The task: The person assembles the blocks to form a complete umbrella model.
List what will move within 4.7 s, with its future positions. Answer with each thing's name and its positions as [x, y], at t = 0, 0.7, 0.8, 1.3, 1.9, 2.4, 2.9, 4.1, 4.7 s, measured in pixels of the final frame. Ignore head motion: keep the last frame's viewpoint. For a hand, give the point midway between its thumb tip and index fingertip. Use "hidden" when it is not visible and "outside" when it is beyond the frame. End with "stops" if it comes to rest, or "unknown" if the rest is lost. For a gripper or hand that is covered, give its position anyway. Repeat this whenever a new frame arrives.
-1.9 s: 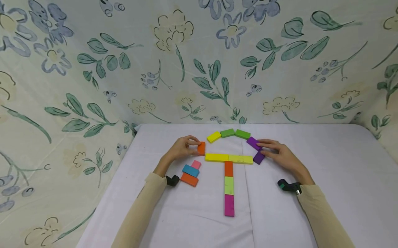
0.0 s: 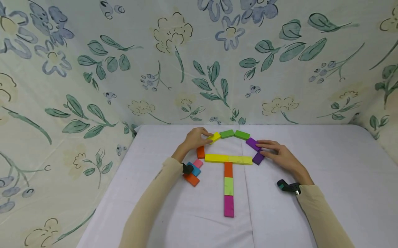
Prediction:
left hand: [216, 139] [214, 141] [214, 141] [212, 143] [223, 137] [229, 135] [228, 136] [224, 139] [219, 138]

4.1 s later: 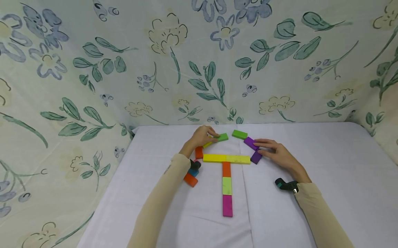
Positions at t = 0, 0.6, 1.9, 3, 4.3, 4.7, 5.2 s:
left hand: [222, 139] [216, 138] [204, 147] stops
right hand: [260, 149] [259, 149] [255, 138] [241, 137] [254, 140] [253, 142] [253, 143]

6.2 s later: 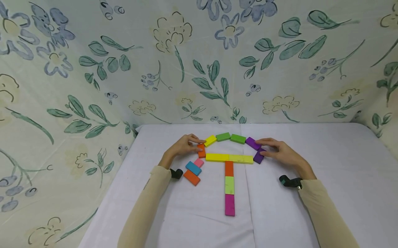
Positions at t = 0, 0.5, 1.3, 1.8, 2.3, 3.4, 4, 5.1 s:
blue rectangular block: [193, 168] [193, 168] [193, 168] [194, 168] [195, 170] [195, 169] [199, 180] [217, 221]
left hand: [207, 146] [206, 146] [196, 158] [195, 166] [195, 168] [196, 168] [200, 180] [216, 221]

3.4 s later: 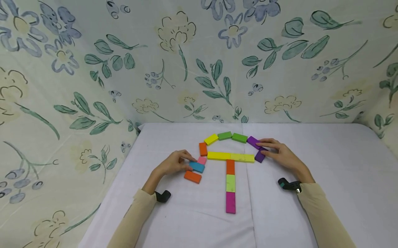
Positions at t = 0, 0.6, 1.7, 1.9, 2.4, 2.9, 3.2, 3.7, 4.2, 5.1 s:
blue rectangular block: [197, 167] [201, 178] [217, 219] [217, 219] [220, 219] [223, 219] stops
left hand: [198, 166] [201, 177] [217, 218] [215, 217] [218, 218] [220, 219] [221, 219] [221, 218] [219, 214] [191, 176]

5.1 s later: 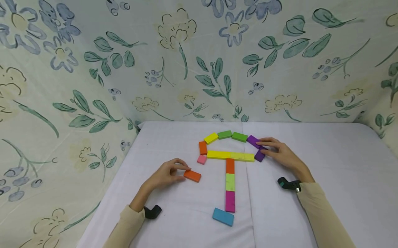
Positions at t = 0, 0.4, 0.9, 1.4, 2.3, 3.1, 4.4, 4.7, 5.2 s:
orange rectangular block: [192, 176] [192, 176] [192, 176] [197, 189] [205, 202] stops
small pink square block: [202, 159] [202, 159] [202, 159] [202, 159] [202, 159] [202, 159] [198, 166] [199, 167] [198, 169]
left hand: [191, 175] [193, 176] [194, 176] [199, 188] [208, 200] [207, 183] [200, 166] [200, 168] [200, 171]

